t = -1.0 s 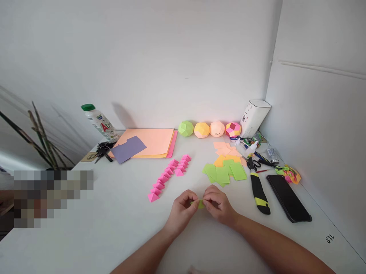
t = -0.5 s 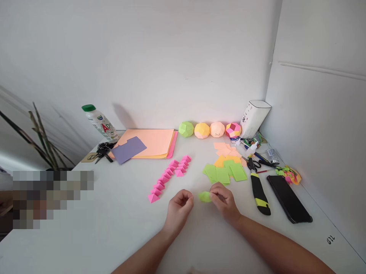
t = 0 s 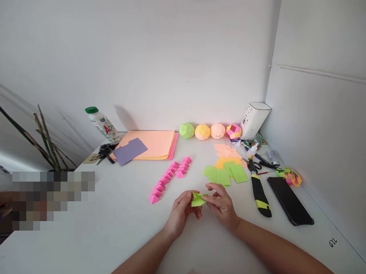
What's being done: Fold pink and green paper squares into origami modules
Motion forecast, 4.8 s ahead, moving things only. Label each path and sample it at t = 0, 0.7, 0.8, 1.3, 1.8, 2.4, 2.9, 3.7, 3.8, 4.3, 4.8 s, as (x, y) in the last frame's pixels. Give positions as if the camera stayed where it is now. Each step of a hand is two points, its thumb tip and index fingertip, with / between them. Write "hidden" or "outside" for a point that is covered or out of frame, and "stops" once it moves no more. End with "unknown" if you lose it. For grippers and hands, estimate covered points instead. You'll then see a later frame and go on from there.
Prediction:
folded green paper square: (198, 200) (199, 206) (199, 206) (204, 208) (202, 203) (204, 205) (199, 198) stops
left hand: (191, 193)/(199, 195) (197, 195)/(199, 199) (196, 195)/(199, 200) (202, 201)/(201, 203) (204, 202)/(199, 193) (203, 201)/(203, 208) (197, 194)/(197, 202) (197, 196)/(198, 204) (197, 196)/(198, 204) (200, 196)/(199, 205) (200, 196)/(201, 208)
right hand: (210, 199)/(201, 198) (211, 198)/(202, 200) (211, 198)/(201, 200) (211, 198)/(201, 198) (206, 199)/(202, 200) (205, 198)/(208, 207) (201, 209)/(202, 200) (204, 209)/(203, 204) (205, 208)/(203, 204) (206, 206)/(204, 204) (204, 204)/(204, 202)

